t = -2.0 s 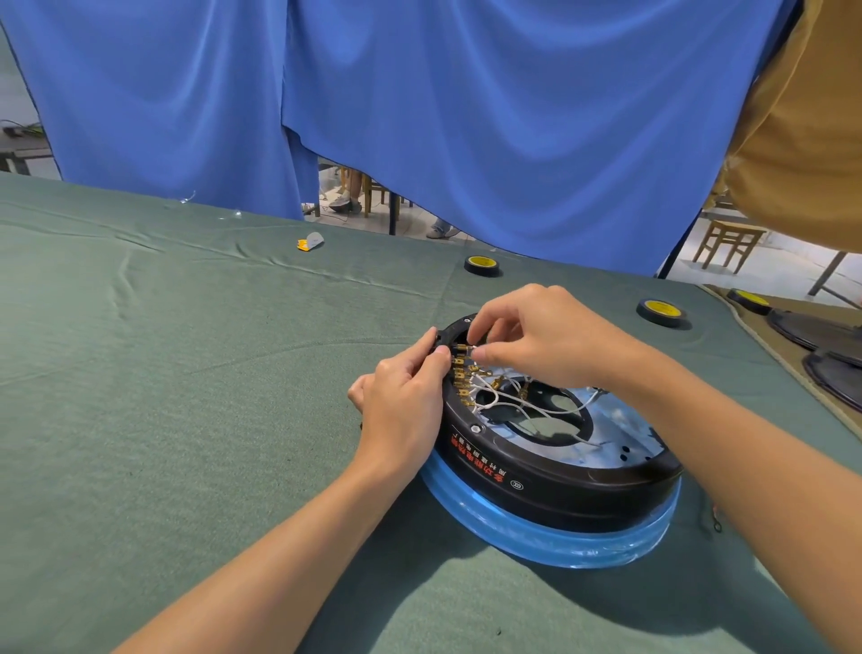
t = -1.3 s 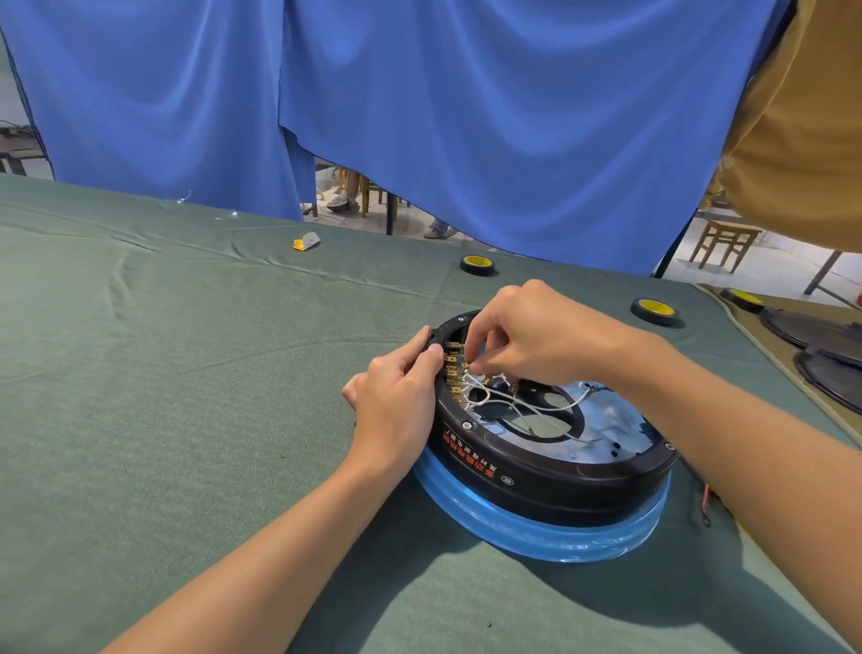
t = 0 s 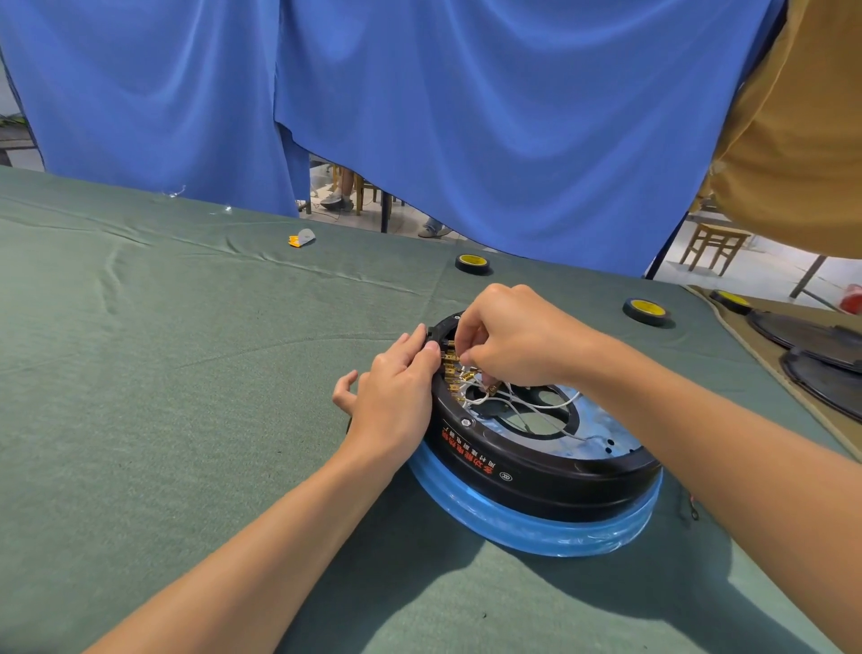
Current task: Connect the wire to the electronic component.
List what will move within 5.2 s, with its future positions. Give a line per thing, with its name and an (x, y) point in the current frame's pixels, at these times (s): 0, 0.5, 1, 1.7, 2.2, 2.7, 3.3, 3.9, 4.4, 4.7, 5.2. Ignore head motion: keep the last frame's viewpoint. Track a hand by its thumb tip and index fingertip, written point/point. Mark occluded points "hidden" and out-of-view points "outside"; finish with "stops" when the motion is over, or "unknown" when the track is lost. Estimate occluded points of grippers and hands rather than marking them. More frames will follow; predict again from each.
white wiring with brass terminals: (509, 398) (509, 399) (507, 401) hidden hidden hidden (478, 399) (493, 398) (506, 398) (505, 398) (494, 399)
left hand: (427, 338)/(429, 315) (426, 338)/(428, 315) (427, 339)/(428, 315) (422, 338)/(424, 314) (423, 338)/(425, 314) (422, 363)/(412, 348) (421, 362)/(396, 329) (426, 363)/(422, 331) unknown
right hand: (473, 349)/(459, 361) (468, 350)/(452, 359) (452, 364)/(444, 359) (457, 365)/(456, 372) (447, 365)/(447, 369) (446, 368)/(448, 374) (447, 372)/(448, 376) (442, 371)/(443, 374) (467, 341)/(466, 343) (461, 359)/(456, 353) (469, 354)/(459, 355)

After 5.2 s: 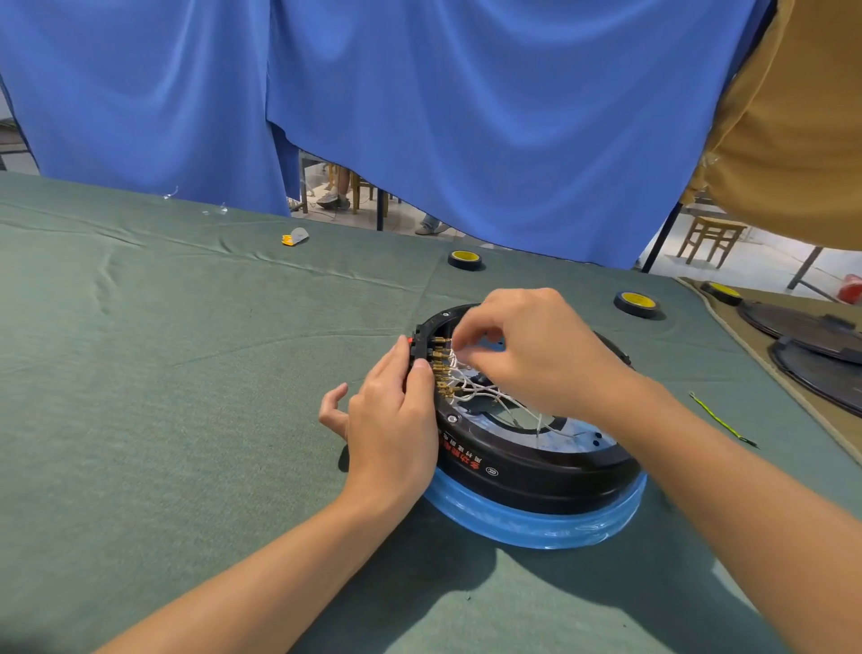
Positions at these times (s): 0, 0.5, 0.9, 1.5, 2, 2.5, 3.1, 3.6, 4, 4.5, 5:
white wiring with brass terminals: (478, 390) (459, 368) (458, 369) (456, 352) (486, 395) (489, 394) (497, 395) (497, 394) (501, 394) (495, 395) (507, 391)
right hand: (453, 346)/(444, 348) (446, 395)/(444, 392) (453, 387)/(447, 390) (438, 382)/(441, 395) (444, 349)/(443, 357) (444, 363)/(441, 360) (458, 379)/(460, 356) (457, 358)/(464, 345) (455, 338)/(460, 350) (457, 335)/(459, 341) (499, 322)/(488, 333)

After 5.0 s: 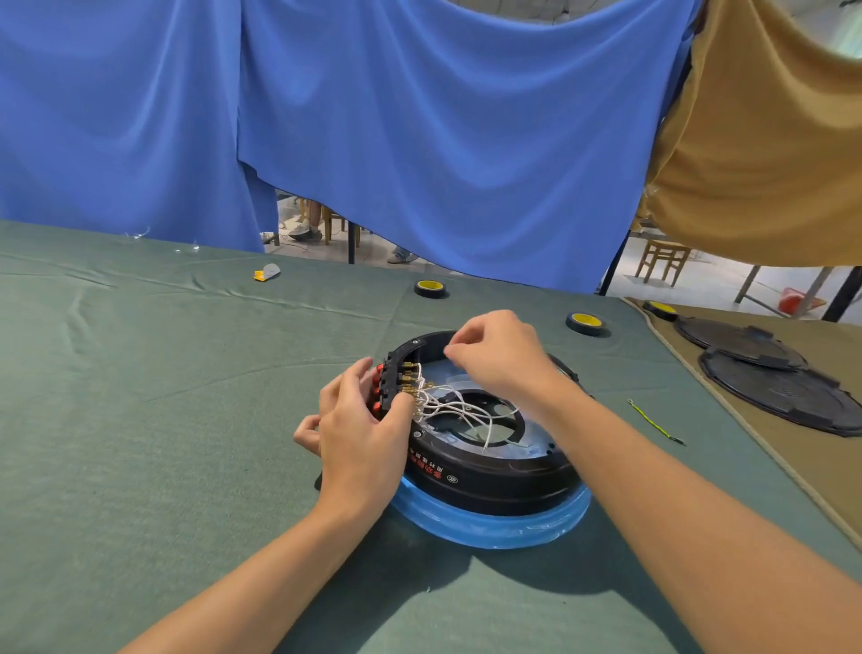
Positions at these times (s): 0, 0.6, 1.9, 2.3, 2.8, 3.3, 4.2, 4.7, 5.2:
short red wire: hidden (611, 464) (564, 368) hidden hidden hidden hidden hidden hidden
left hand: (400, 397)/(376, 352) (605, 441)/(549, 434) (536, 354)/(537, 347) (569, 356)/(580, 337) (543, 278)/(543, 276) (515, 386)/(520, 392) (486, 371)/(493, 373) (499, 371)/(505, 372) (505, 370)/(509, 371)
right hand: (454, 345)/(446, 355) (608, 421)/(604, 428) (577, 391)/(575, 382) (547, 360)/(539, 347) (592, 301)/(573, 306) (560, 364)/(551, 370) (527, 350)/(514, 358) (519, 387)/(509, 363) (522, 391)/(505, 369)

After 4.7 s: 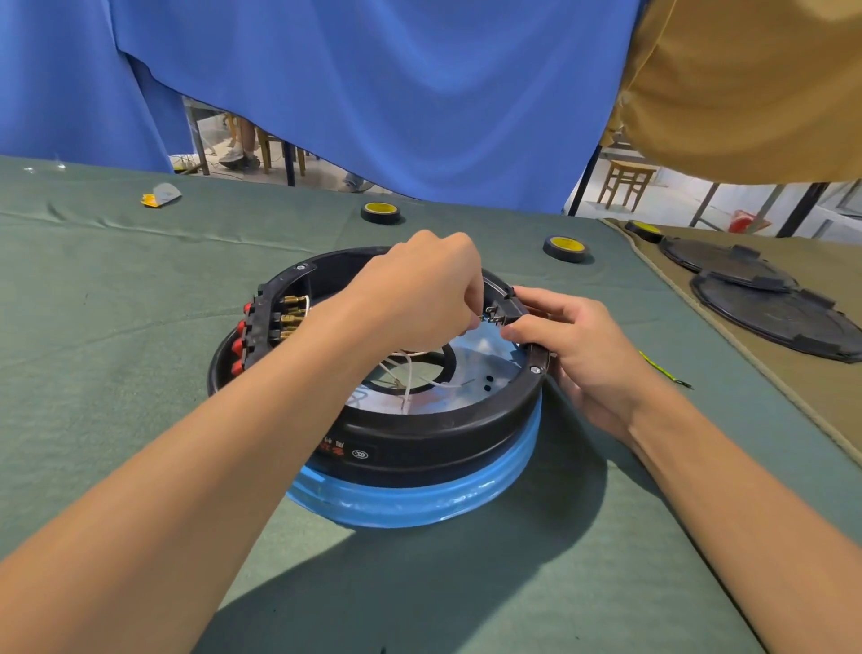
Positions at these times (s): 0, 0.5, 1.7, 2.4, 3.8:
left hand: (472, 315)/(479, 316) (480, 313)/(485, 314) (486, 314)/(480, 322) (475, 309)/(477, 313) (467, 284)/(471, 298)
right hand: (499, 335)/(486, 305) (503, 341)/(480, 312) (500, 334)/(486, 302) (500, 338)/(480, 311) (651, 356)/(636, 343)

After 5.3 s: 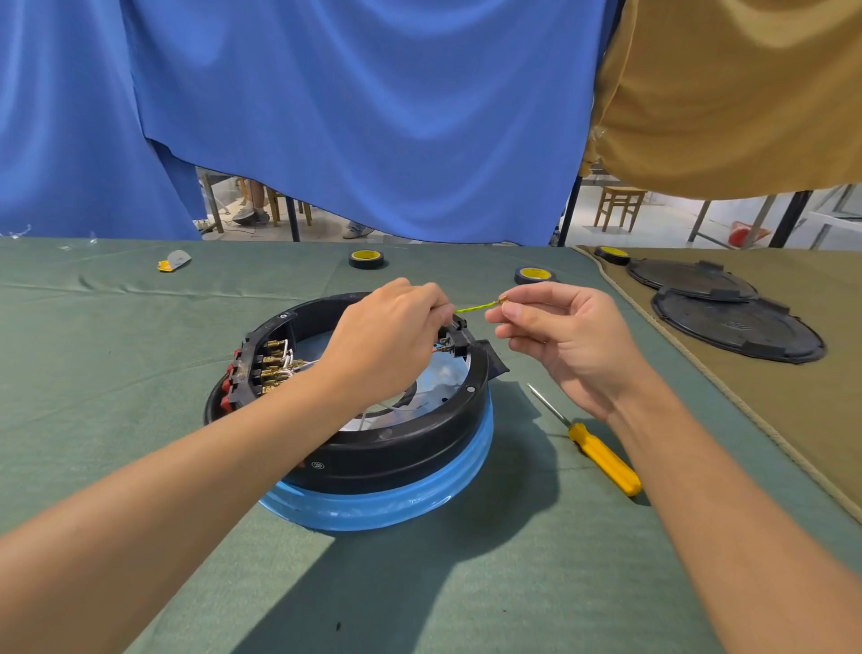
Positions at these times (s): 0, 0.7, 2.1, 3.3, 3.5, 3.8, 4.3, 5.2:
yellow-green wire: (477, 307) hidden hidden hidden hidden hidden (432, 352) (432, 352)
white wiring with brass terminals: (294, 363) (294, 363) (294, 363) (294, 363) (294, 363) (294, 363) (294, 363) (402, 326)
left hand: (442, 298)/(440, 318) (446, 302)/(455, 300) (444, 338)/(439, 340) (444, 343)/(444, 350) (444, 340)/(445, 345) (448, 337)/(447, 333) (391, 285)/(395, 296) (404, 298)/(410, 298)
right hand: (504, 309)/(500, 301) (477, 309)/(470, 311) (469, 325)/(461, 329) (482, 328)/(470, 350) (479, 329)/(465, 346) (478, 330)/(453, 315) (479, 327)/(454, 327) (483, 331)/(462, 324)

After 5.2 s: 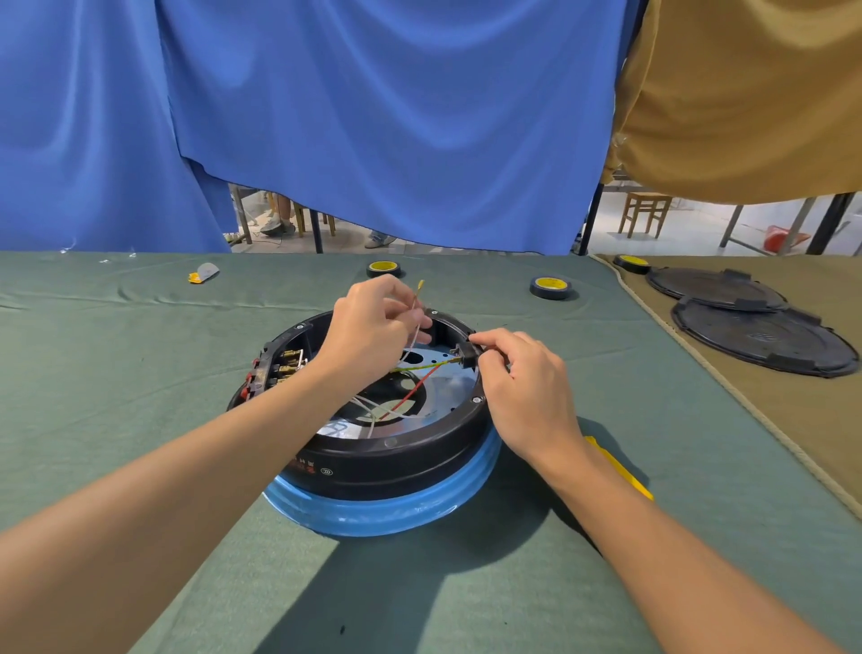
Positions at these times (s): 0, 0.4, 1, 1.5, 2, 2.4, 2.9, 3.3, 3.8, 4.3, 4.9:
white wiring with brass terminals: (412, 337) (421, 325) (307, 370) (304, 369) (305, 368) (305, 368) (306, 370) (312, 374) stops
left hand: (414, 310)/(420, 310) (435, 293)/(455, 304) (433, 318)/(442, 316) (435, 337)/(447, 340) (440, 337)/(450, 342) (436, 338)/(447, 344) (439, 337)/(447, 344) (443, 334)/(444, 339) (443, 336)/(447, 344) (448, 335)/(454, 343) (442, 342)/(440, 355)

